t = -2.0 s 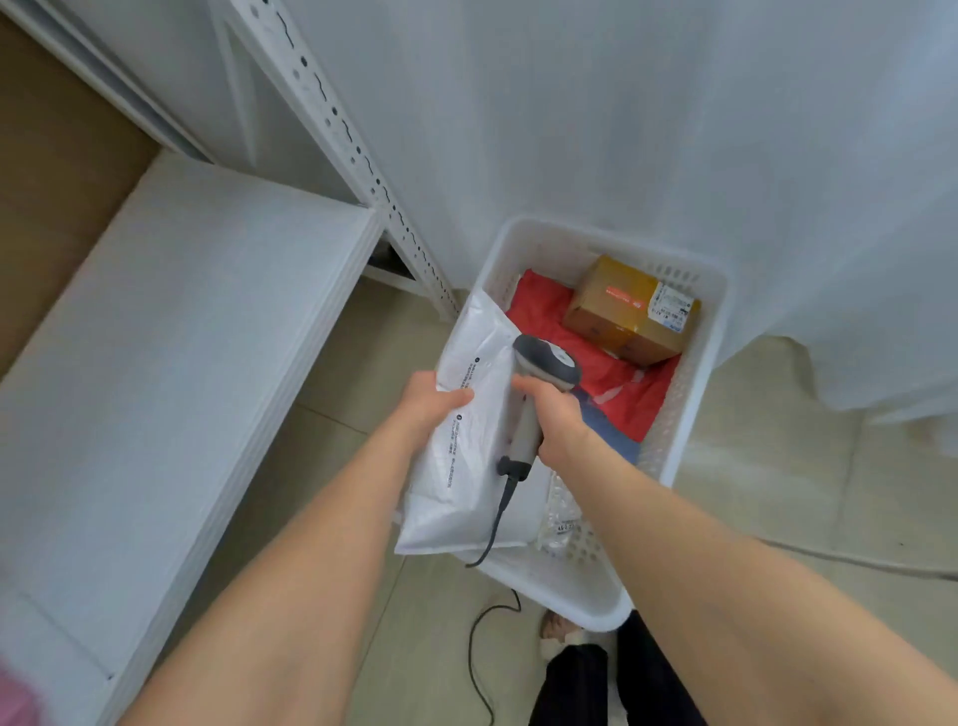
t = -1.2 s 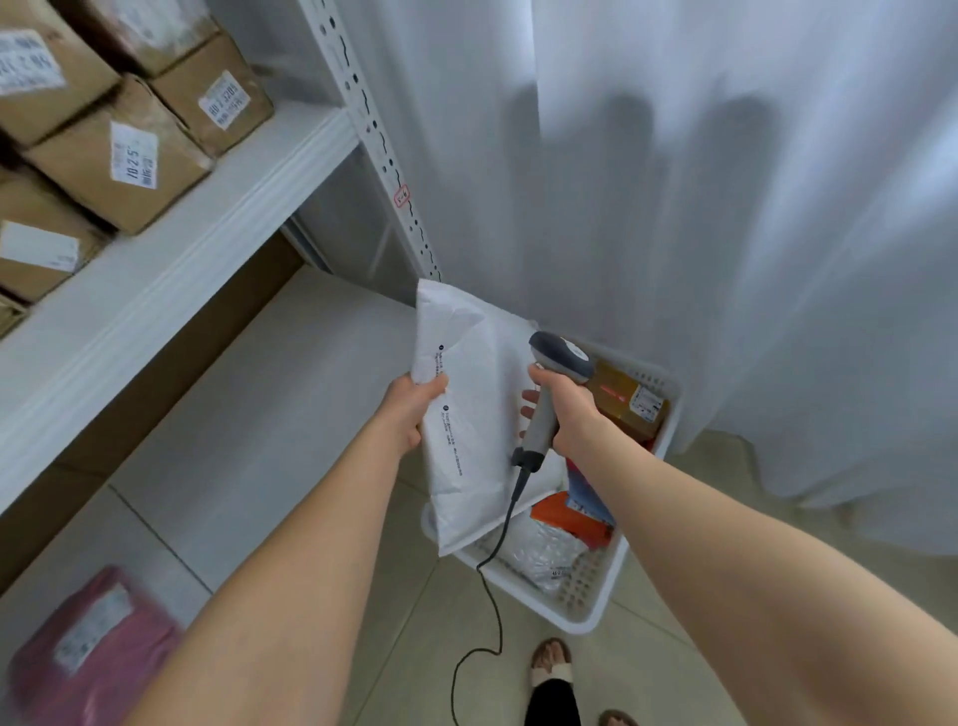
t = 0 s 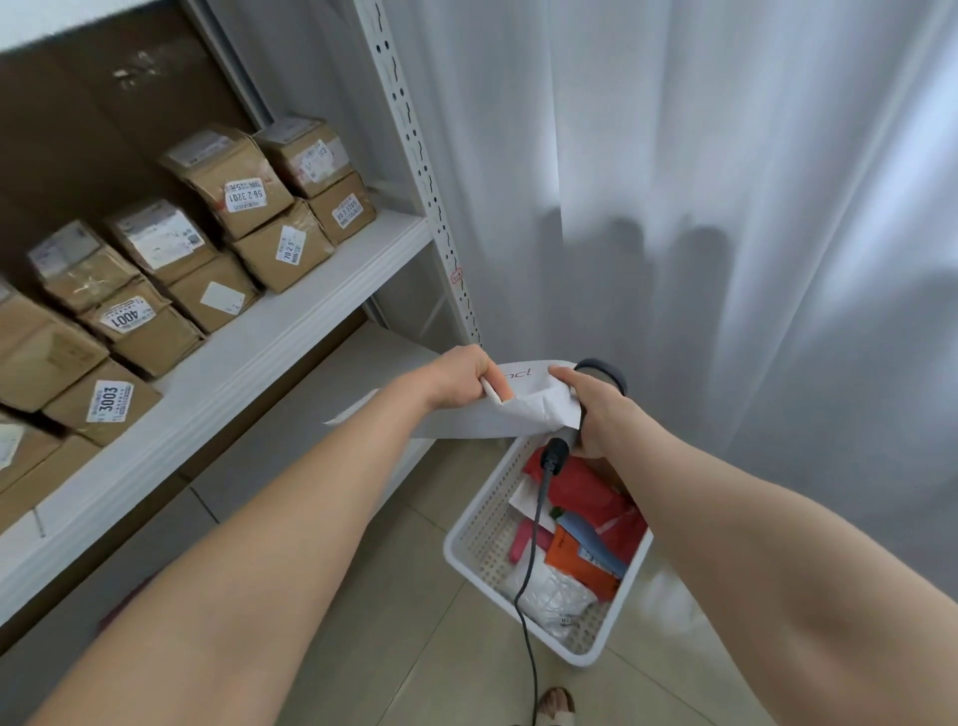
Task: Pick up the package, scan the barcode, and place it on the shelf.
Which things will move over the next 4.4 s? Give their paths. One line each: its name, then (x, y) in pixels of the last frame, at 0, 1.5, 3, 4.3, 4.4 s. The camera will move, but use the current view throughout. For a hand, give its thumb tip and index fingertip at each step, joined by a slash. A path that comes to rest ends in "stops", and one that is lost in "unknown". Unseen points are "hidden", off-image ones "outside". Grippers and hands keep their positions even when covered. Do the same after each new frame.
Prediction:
gray corded barcode scanner: (585, 407) (519, 429) (574, 374) (512, 373) (482, 381)
white padded mailer: (472, 407) (392, 347) (424, 380) (395, 413) (400, 420)
left hand: (483, 388)/(514, 402) (321, 342)/(320, 325) (250, 362)/(269, 390) (355, 383)/(338, 380) (362, 393)/(352, 393)
right hand: (543, 370)/(546, 398) (474, 389)/(499, 416) (530, 387)/(545, 376) (480, 386)/(490, 371) (452, 387)/(455, 373)

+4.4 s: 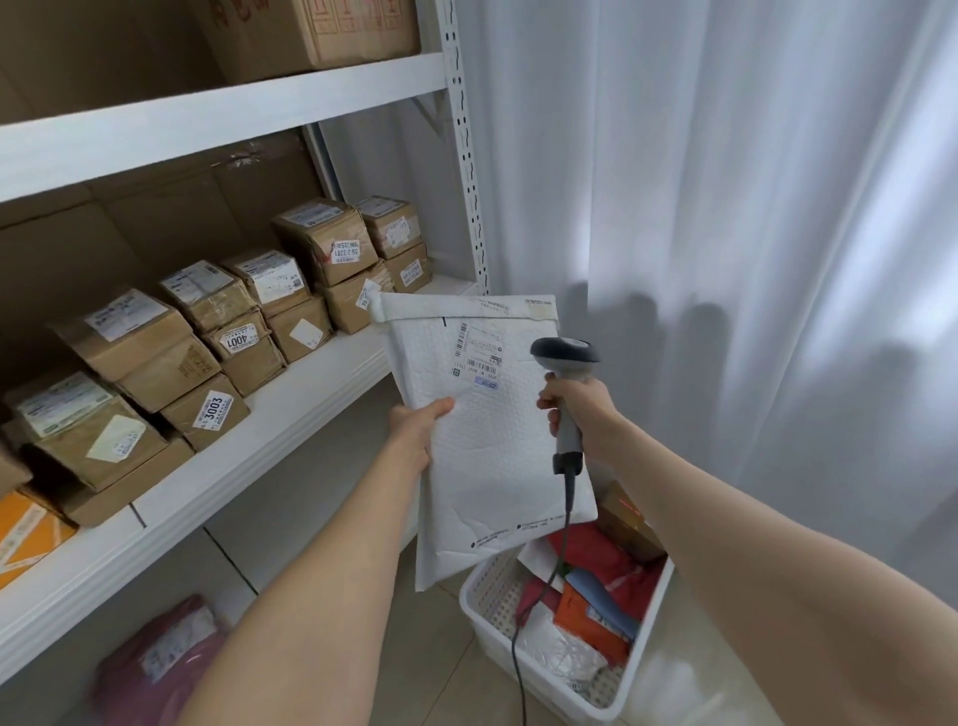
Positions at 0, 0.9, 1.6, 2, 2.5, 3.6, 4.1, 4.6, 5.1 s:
gray corded barcode scanner: (567, 395) (538, 407) (532, 402) (519, 407) (490, 414) (420, 533) (336, 544) (312, 546) (299, 563)
white padded mailer: (486, 431) (480, 420) (478, 422) (471, 427) (462, 426) (394, 588) (324, 621) (305, 611) (280, 612)
left hand: (460, 406)/(444, 408) (456, 410)/(444, 419) (444, 412)/(435, 422) (436, 418)/(426, 424) (415, 424)/(408, 431) (294, 564)/(281, 593) (198, 589)/(190, 620) (214, 569)/(209, 590) (235, 589)/(214, 603)
right hand: (543, 400)/(545, 389) (512, 399)/(516, 402) (503, 395)/(503, 396) (492, 399)/(496, 402) (464, 411)/(470, 413) (388, 539)/(397, 538) (314, 553)/(323, 548) (297, 552)/(302, 551) (284, 571)/(291, 567)

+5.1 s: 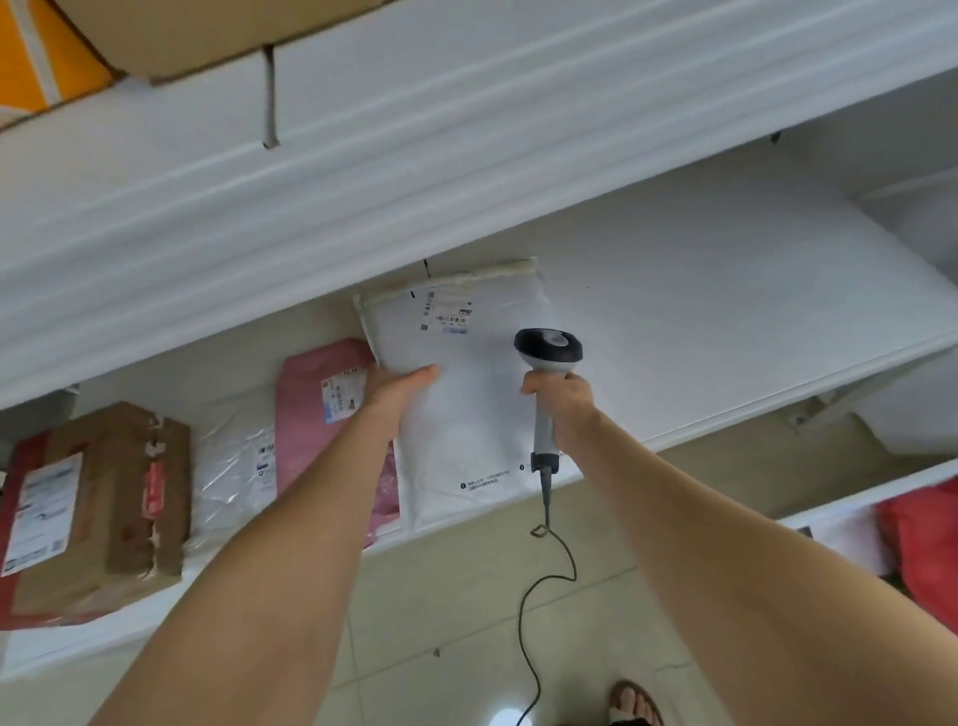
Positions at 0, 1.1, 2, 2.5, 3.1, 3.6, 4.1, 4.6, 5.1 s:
gray corded barcode scanner: (548, 391) outside outside outside outside outside hidden hidden hidden
white padded mailer: (469, 389) (415, 363) stops
red plastic mailer: (925, 546) (925, 546) (925, 546) outside outside outside hidden hidden hidden
left hand: (446, 371)/(413, 368) (887, 405)/(863, 368) outside outside outside outside unknown
right hand: (522, 390)/(533, 388) outside outside outside outside outside unknown

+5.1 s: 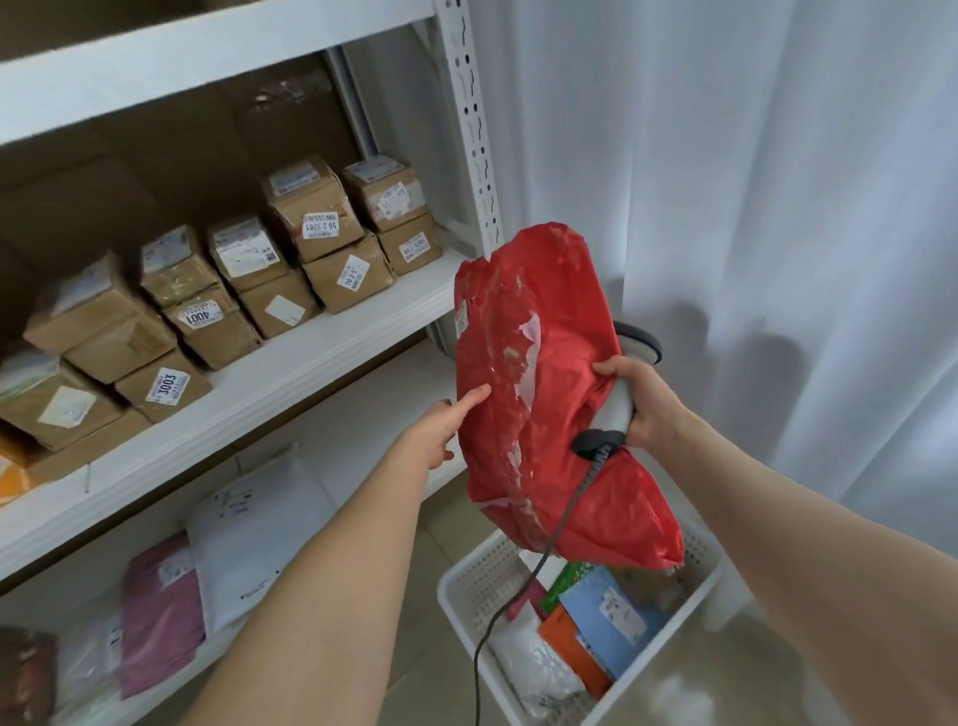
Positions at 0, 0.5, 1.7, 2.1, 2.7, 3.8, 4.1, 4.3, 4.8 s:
gray corded barcode scanner: (621, 386) (613, 400) (561, 388) (542, 405) (532, 406) (449, 489) (382, 481) (349, 470) (335, 467)
red plastic mailer: (546, 401) (525, 402) (512, 425) (492, 432) (485, 432) (396, 539) (354, 516) (345, 515) (336, 505)
left hand: (495, 378)/(459, 400) (458, 367)/(450, 390) (480, 372)/(476, 370) (461, 380)/(457, 384) (439, 382)/(441, 389) (289, 492)/(297, 511) (264, 481)/(274, 489) (268, 467)/(280, 479) (273, 449)/(283, 451)
right hand: (585, 373)/(575, 369) (575, 386)/(567, 386) (531, 377)/(532, 379) (514, 400)/(513, 397) (504, 402)/(507, 400) (426, 502)/(432, 497) (363, 491)/(365, 485) (335, 481)/(334, 476) (325, 476)/(326, 470)

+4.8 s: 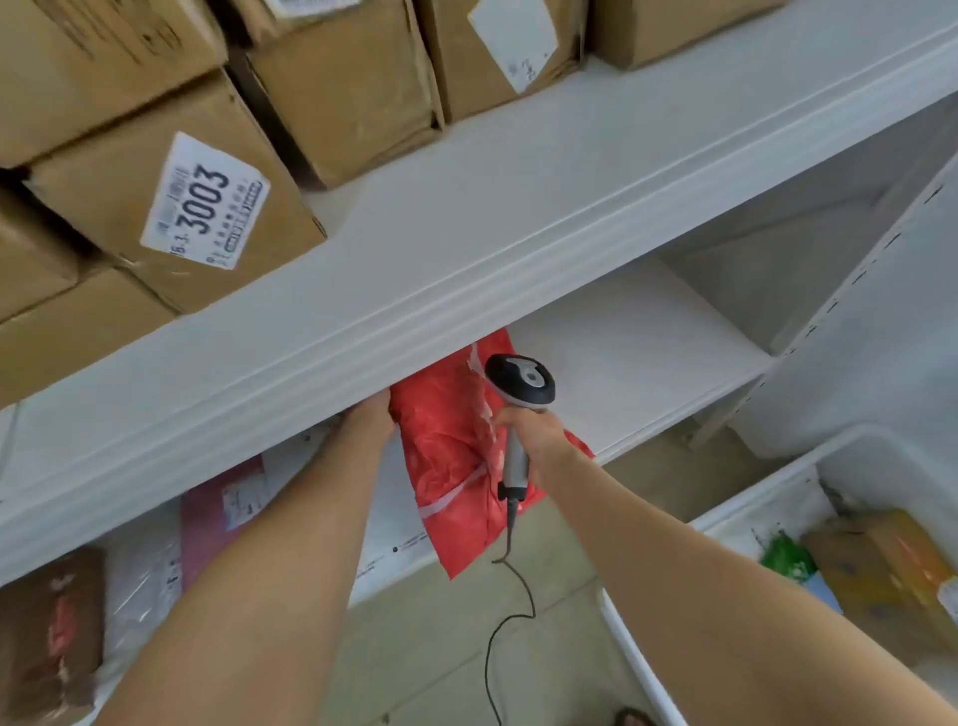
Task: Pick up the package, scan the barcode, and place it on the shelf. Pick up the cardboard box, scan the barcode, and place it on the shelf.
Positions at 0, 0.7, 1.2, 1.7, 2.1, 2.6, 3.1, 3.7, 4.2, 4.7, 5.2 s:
gray corded barcode scanner: (518, 419) (493, 442) (566, 449) (908, 547) outside outside outside outside outside hidden hidden
red plastic mailer: (464, 442) (455, 437) (469, 432) (446, 395) stops
cardboard box with yellow tape: (886, 576) (886, 576) (886, 576) (886, 576) (886, 576) (888, 570) (852, 552) (861, 505) outside outside outside
left hand: (396, 360)/(413, 366) (392, 457)/(371, 432) (474, 424)/(447, 398) (772, 462)/(732, 425) outside outside/(929, 571) (942, 580)/(871, 534) outside/(934, 460) outside unknown
right hand: (495, 429)/(503, 423) (469, 449)/(478, 444) (534, 454)/(544, 450) (864, 532)/(890, 536) outside outside (957, 621)/(936, 622) outside outside unknown

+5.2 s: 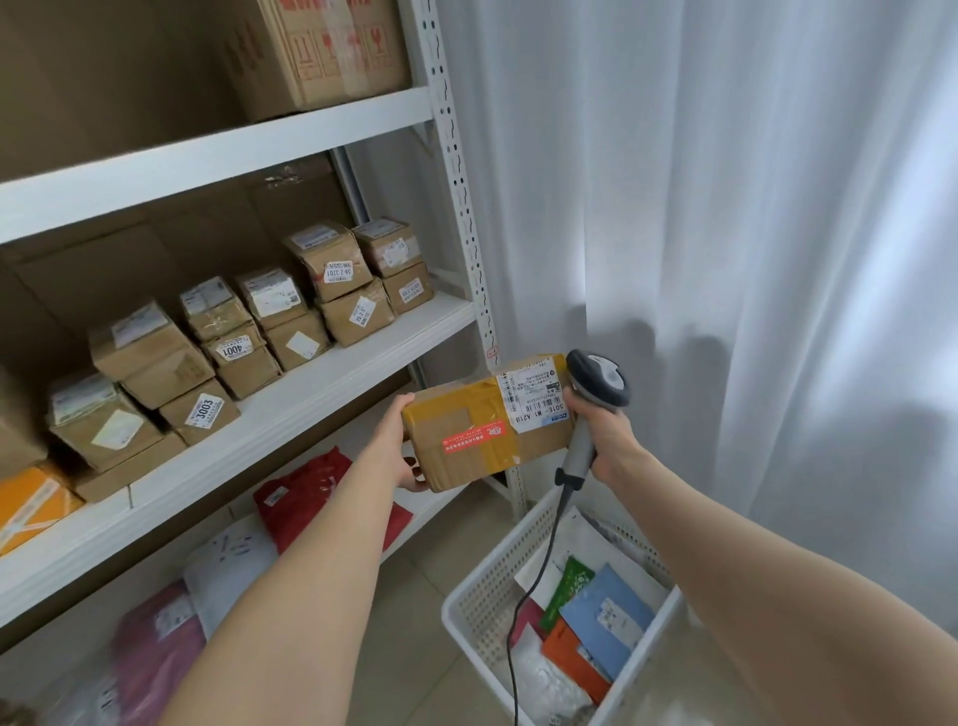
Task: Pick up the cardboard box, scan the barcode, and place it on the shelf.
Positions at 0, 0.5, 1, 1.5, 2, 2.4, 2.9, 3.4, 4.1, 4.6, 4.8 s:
gray corded barcode scanner: (587, 413) (576, 409) (568, 394) (546, 389) (540, 405) (536, 406) (506, 411) (571, 415) (577, 409) (593, 407) (597, 415)
cardboard box with yellow tape: (489, 422) (483, 411) (482, 405) (488, 410) (489, 429) (495, 432) (475, 428) (487, 433) (495, 417) (506, 398) (512, 407)
left hand: (424, 393)/(431, 420) (415, 406)/(426, 432) (427, 428)/(426, 430) (436, 400)/(449, 427) (412, 374)/(458, 413) (436, 428)/(440, 395) (476, 388)/(440, 424) (413, 402)/(436, 455) (409, 384)/(439, 409) (462, 392)/(443, 369) (468, 421)/(428, 357)
right hand: (556, 396)/(563, 394) (547, 380)/(557, 389) (538, 373)/(547, 376) (519, 365)/(522, 373) (503, 395)/(510, 392) (501, 405)/(516, 396) (475, 411)/(487, 397) (542, 415)/(556, 409) (550, 407)/(569, 401) (566, 397)/(586, 395) (570, 404)/(591, 403)

